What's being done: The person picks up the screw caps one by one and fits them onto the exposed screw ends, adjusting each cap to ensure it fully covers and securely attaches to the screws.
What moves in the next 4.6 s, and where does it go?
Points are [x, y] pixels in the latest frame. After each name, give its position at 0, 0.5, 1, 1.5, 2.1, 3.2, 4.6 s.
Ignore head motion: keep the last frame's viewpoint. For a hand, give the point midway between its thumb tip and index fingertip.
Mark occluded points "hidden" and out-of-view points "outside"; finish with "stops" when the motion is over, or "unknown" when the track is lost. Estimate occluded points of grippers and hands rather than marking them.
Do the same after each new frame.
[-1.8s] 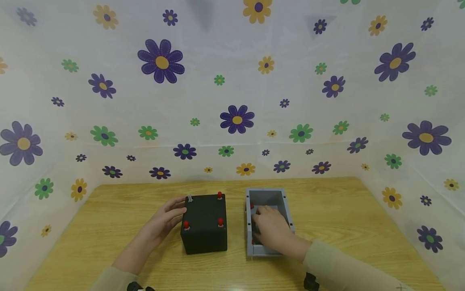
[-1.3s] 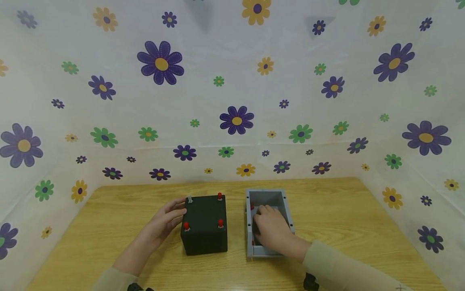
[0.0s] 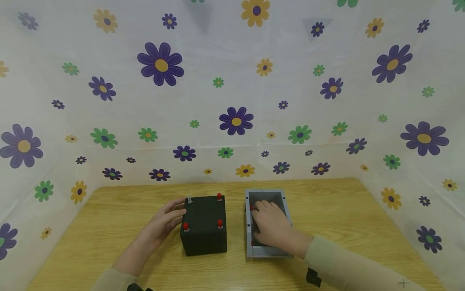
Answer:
small red screw cap: [252, 209] hidden hidden hidden hidden [228, 201] [215, 197]
right hand: [248, 220] [247, 215] [249, 212] [246, 209] [239, 206] [225, 197] [209, 194]

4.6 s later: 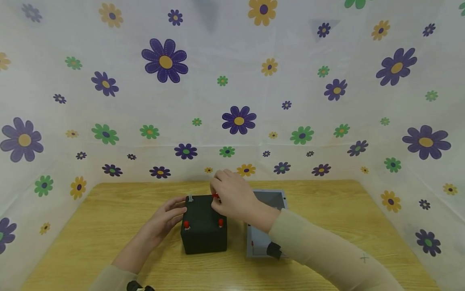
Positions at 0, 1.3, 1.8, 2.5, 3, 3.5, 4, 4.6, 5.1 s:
small red screw cap: [216, 196] [205, 195] [200, 194] [198, 195] [194, 195] [193, 195] [192, 194] stops
right hand: [210, 193] [201, 192] [197, 192] [193, 191] [191, 192] [191, 190] [190, 190] [186, 191] [184, 191]

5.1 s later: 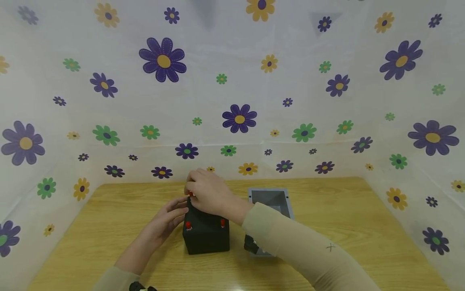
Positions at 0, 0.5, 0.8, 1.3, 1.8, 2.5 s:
right hand: [185, 191] [189, 190] [190, 190] [190, 190] [190, 192] [204, 197]

